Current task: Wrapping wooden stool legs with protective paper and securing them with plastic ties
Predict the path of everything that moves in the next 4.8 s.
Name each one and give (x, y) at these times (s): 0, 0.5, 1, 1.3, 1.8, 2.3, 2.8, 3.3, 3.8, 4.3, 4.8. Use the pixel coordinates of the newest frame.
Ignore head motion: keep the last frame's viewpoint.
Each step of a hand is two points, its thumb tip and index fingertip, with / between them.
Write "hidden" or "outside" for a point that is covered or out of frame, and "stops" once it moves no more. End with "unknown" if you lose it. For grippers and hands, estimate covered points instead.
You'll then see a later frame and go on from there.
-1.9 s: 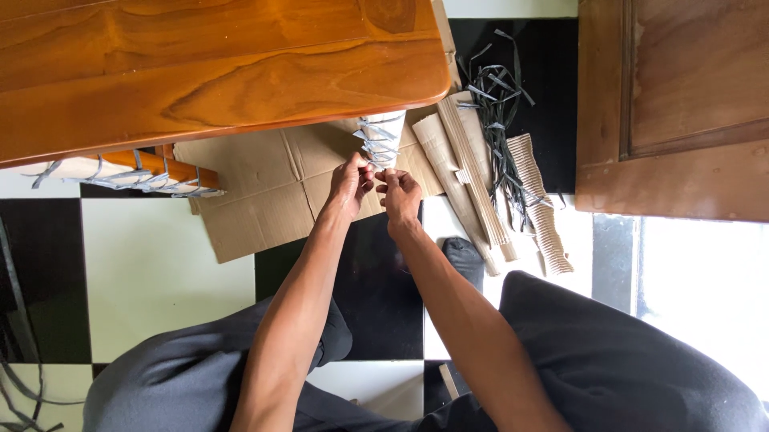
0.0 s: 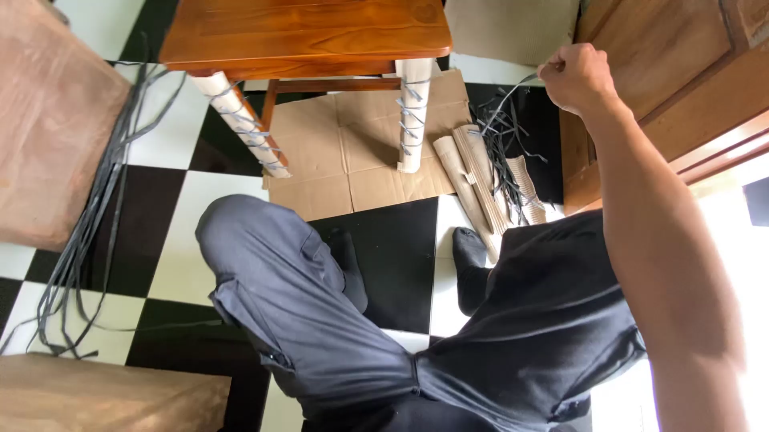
dark grey plastic tie: (514, 89) (488, 86) (479, 72) (460, 74) (428, 78) (432, 82) (432, 84) (464, 69) (432, 132) (413, 170) (404, 170)
right hand: (549, 71)/(552, 78) (535, 70)/(537, 77) (511, 66)/(504, 56) (459, 79)/(453, 78) (429, 66)/(424, 60) (429, 66)/(425, 59) (430, 70)/(426, 67) (472, 74)/(456, 72) (462, 134)/(457, 135) (419, 165)/(413, 162) (418, 153)/(416, 156)

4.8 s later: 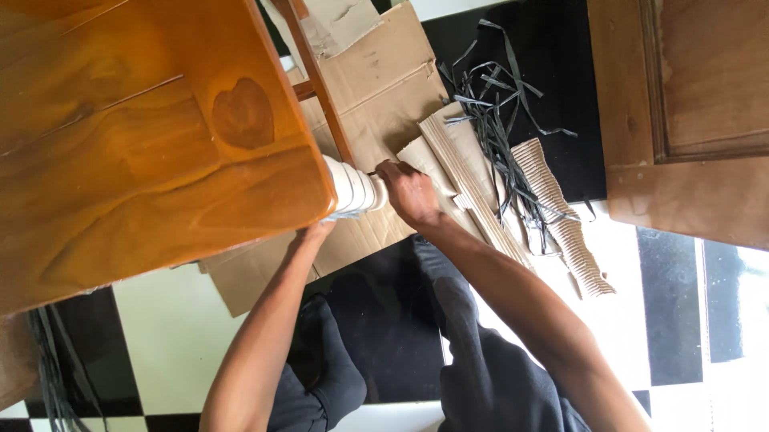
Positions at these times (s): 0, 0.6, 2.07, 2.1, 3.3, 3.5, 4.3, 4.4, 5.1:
dark grey plastic tie: (371, 175) (380, 207) (372, 211) (371, 211) (373, 214) (374, 209) (377, 203) (375, 202) (384, 198)
left hand: (335, 202)/(332, 195) (372, 214)/(374, 211) (374, 215)/(371, 215) (374, 215)/(371, 215) (375, 218)/(376, 222) (372, 219)/(371, 221) (366, 213)/(363, 211) (372, 210)/(367, 209) (386, 205)/(381, 205)
right hand: (379, 176)/(377, 177) (382, 216)/(380, 221) (376, 220)/(378, 219) (375, 218)/(378, 218) (383, 214)/(383, 216) (388, 203)/(388, 205) (388, 197)/(386, 187) (385, 200)/(383, 189) (389, 198)/(394, 200)

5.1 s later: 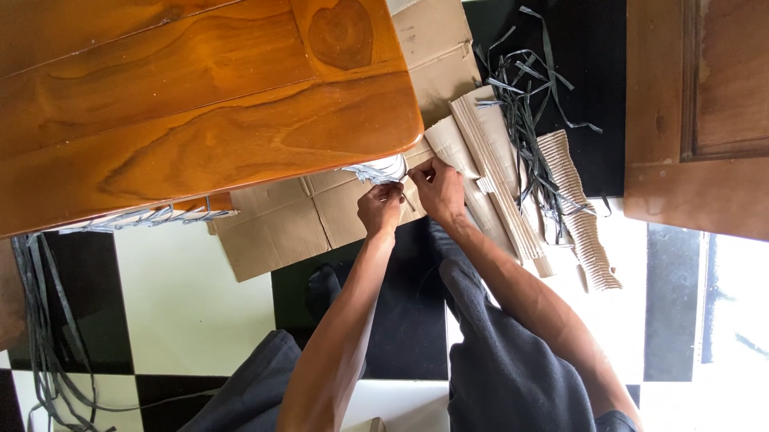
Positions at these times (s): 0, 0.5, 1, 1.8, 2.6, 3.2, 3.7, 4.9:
dark grey plastic tie: (404, 176) (407, 182) (405, 183) (400, 182) (399, 186) (400, 187) (403, 190) (362, 299)
left hand: (404, 185)/(399, 184) (404, 182)/(398, 185) (405, 186)/(399, 189) (401, 185)/(400, 189) (396, 194)/(395, 186) (396, 188)/(398, 193) (391, 192)/(393, 198) (157, 280)/(180, 270)
right hand: (411, 176)/(416, 178) (413, 192)/(413, 196) (411, 185)/(410, 187) (404, 187)/(402, 183) (401, 191)/(398, 187) (403, 189)/(402, 194) (419, 186)/(417, 193) outside

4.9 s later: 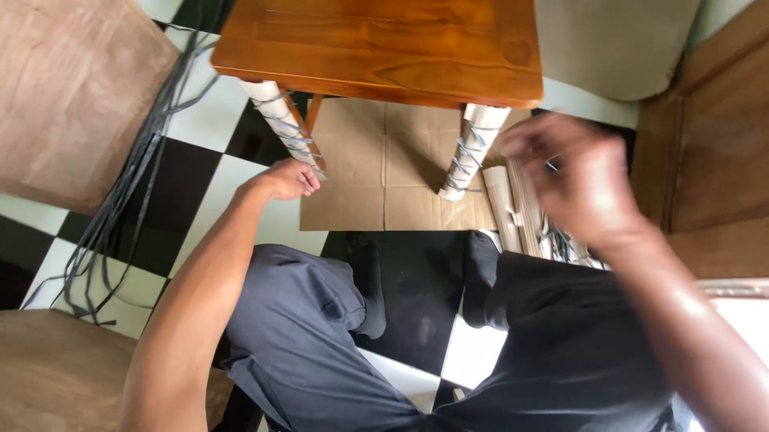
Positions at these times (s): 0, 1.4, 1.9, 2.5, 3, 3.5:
left hand: (298, 184)/(314, 185) (297, 221)/(296, 217) (272, 261)/(269, 261) (282, 344)/(230, 311) (301, 401)/(245, 378) (314, 352)/(273, 318)

